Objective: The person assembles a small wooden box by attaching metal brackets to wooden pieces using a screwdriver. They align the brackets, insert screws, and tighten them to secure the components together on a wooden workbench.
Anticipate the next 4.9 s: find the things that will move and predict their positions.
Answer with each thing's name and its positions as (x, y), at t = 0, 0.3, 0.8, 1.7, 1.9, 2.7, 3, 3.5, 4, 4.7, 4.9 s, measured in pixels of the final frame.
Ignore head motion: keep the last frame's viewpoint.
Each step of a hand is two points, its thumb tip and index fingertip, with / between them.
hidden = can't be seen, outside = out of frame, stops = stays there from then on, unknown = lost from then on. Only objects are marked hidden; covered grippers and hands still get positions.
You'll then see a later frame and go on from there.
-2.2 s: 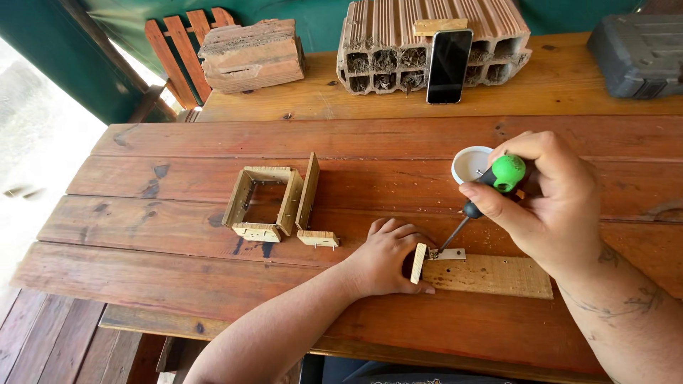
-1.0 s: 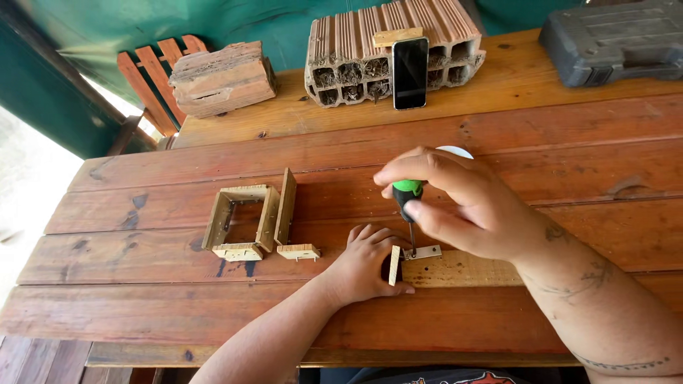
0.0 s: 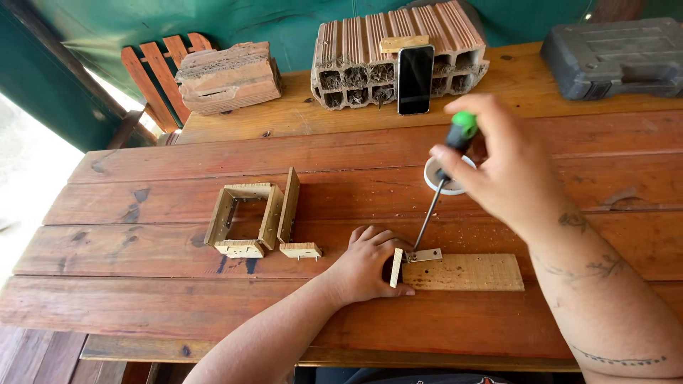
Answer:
green and black screwdriver: (445, 173) (453, 160) (442, 233) (457, 239) (457, 239) (457, 239) (457, 239) (457, 239) (457, 239) (457, 239) (449, 241)
long flat wooden plank: (464, 272) (464, 272) (464, 272) (464, 272) (464, 272) (477, 239) (546, 189) (511, 188) stops
small wooden piece: (397, 268) (399, 271) (400, 269) (394, 255) (392, 254) (356, 234) (368, 235) (375, 237) (398, 229) (409, 265) (409, 266)
metal L-bracket: (422, 256) (422, 258) (423, 256) (412, 259) (411, 261) (391, 239) (398, 244) (404, 237) (428, 233) (429, 249) (428, 250)
small metal screw: (412, 255) hidden hidden (449, 179) (453, 176) hidden hidden hidden hidden hidden hidden
left hand: (412, 296)/(410, 251) (412, 298)/(413, 252) (412, 297)/(413, 251) (411, 289)/(401, 250) (410, 287)/(399, 249) (388, 258)/(385, 231) (397, 258)/(396, 236) (407, 266)/(398, 232) (384, 239)/(392, 220) (410, 282)/(408, 243) (411, 282)/(408, 247)
right hand: (436, 154)/(447, 115) (476, 141)/(487, 128) (450, 246)/(445, 228) (454, 193)/(449, 185) (458, 189)/(453, 174) (460, 259)/(458, 218) (502, 181)/(532, 170) (462, 201)/(470, 183) (446, 222)/(443, 222) (447, 255)/(437, 221) (461, 252)/(457, 228)

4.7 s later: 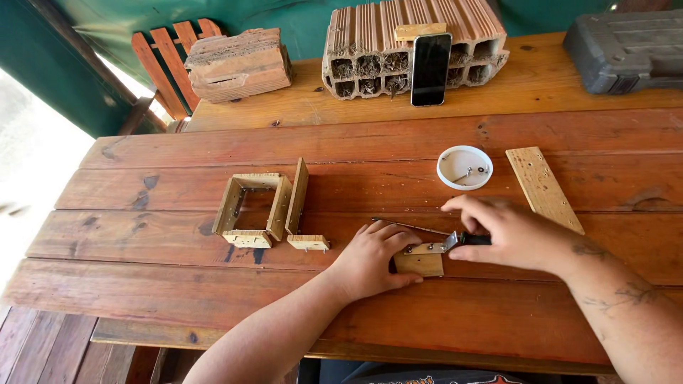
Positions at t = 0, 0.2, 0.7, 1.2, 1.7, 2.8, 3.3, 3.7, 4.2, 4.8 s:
green and black screwdriver: (463, 238) (464, 240) (476, 196) (496, 204) (489, 197) (490, 192) (471, 175) (491, 191) (485, 179) (463, 177)
small metal screw: (430, 247) (436, 246) (436, 246) (436, 246) (442, 243) stops
right hand: (459, 253)/(450, 219) (473, 251)/(469, 226) (494, 199)/(504, 173) (488, 178)/(498, 139) (477, 176)/(491, 139) (495, 172)/(505, 147) (470, 171)/(456, 163) (500, 164)/(461, 177) (506, 142)/(470, 149) (497, 133)/(464, 152)

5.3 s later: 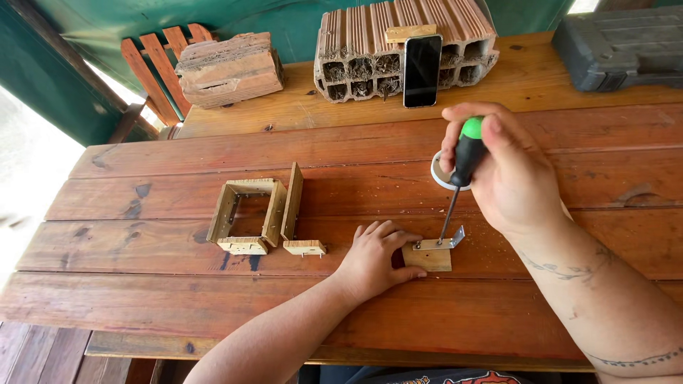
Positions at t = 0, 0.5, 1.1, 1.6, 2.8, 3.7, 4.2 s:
green and black screwdriver: (460, 179) (492, 185) (461, 201) (457, 198) (437, 185) (430, 187) (434, 202)
right hand: (489, 127)/(454, 124) (555, 143)/(527, 129) (493, 162)/(480, 151) (506, 156)/(457, 156) (451, 149)/(435, 148) (446, 152)/(423, 116) (471, 172)/(422, 146)

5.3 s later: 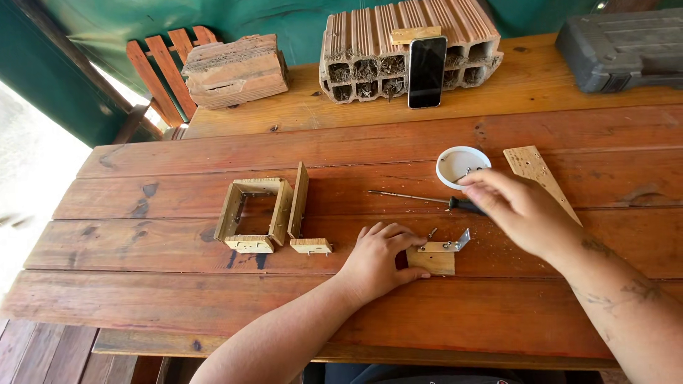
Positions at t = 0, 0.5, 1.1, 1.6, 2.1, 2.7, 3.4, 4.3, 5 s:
small wooden piece: (431, 260) (430, 262) (431, 261) (431, 260) (427, 257) (424, 257) (417, 247) (550, 179) (549, 184)
metal L-bracket: (452, 246) (431, 248) (451, 248) (451, 247) (442, 243) (366, 161) (369, 169) stops
small metal screw: (432, 233) (432, 233) (432, 233) (457, 158) hidden hidden hidden hidden hidden
left hand: (427, 275)/(424, 242) (420, 275)/(416, 248) (419, 275)/(420, 245) (420, 276)/(420, 245) (418, 273)/(415, 242) (414, 279)/(405, 242) (409, 270)/(398, 238) (412, 265)/(407, 237) (453, 322)/(447, 314)
right hand: (463, 208)/(455, 197) (453, 240)/(447, 242) (446, 216)/(441, 211) (465, 166)/(466, 169) (455, 246)/(455, 239) (390, 159)/(390, 154) (420, 245)/(410, 224) (533, 192)/(568, 178) (368, 241)/(365, 235)

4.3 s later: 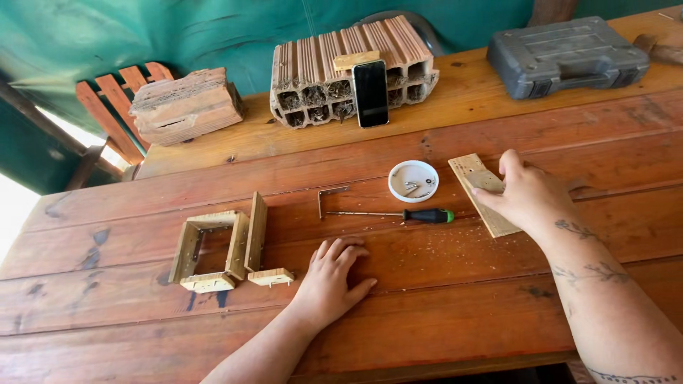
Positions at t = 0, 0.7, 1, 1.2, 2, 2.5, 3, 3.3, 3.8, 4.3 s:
green and black screwdriver: (406, 215) (406, 215) (406, 215) (406, 215) (406, 215) (407, 210) (412, 170) (395, 191) (400, 195) (393, 201)
L-shaped wooden corner assembly: (256, 243) (256, 243) (256, 242) (256, 244) (337, 211) (349, 235) (351, 233) (356, 234) stops
left hand: (373, 281)/(365, 254) (412, 334)/(408, 326) (409, 356)/(397, 344) (390, 347)/(387, 333) (344, 194)/(344, 186) (355, 242)/(365, 223) (364, 238)/(367, 211) (376, 246)/(370, 215) (379, 245)/(369, 212) (380, 243)/(366, 210)
right hand: (476, 197)/(504, 180) (327, 263)/(324, 257) (295, 276)/(293, 263) (300, 275)/(298, 263) (402, 240)/(392, 222) (432, 220)/(419, 202) (418, 132)/(418, 112) (405, 153)/(404, 147) (414, 159)/(406, 154) (409, 159)/(395, 157)

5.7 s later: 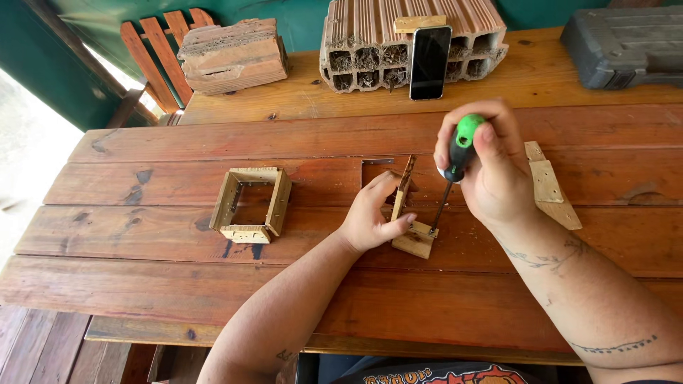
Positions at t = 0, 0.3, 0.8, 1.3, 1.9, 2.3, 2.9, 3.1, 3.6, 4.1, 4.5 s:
green and black screwdriver: (454, 173) (470, 173) (470, 173) (460, 172) (466, 173) (456, 175) (407, 156) (401, 147) (399, 164) stops
L-shaped wooden corner assembly: (403, 205) (403, 204) (404, 205) (406, 206) (408, 209) (407, 209) (393, 210) (391, 205) (390, 210) stops
left hand: (417, 218)/(411, 186) (417, 217)/(412, 184) (417, 218)/(411, 186) (418, 219)/(412, 187) (420, 223)/(411, 188) (420, 225)/(409, 189) (413, 220)/(401, 196) (411, 220)/(401, 189) (411, 227)/(391, 200) (411, 225)/(394, 200) (411, 225)/(395, 196)
right hand: (487, 125)/(462, 112) (520, 122)/(473, 108) (517, 122)/(482, 111) (501, 116)/(478, 110) (513, 116)/(446, 105) (515, 125)/(475, 122) (407, 131)/(386, 112) (393, 129)/(387, 94) (383, 132)/(381, 102) (383, 144)/(378, 101) (391, 146)/(377, 105)

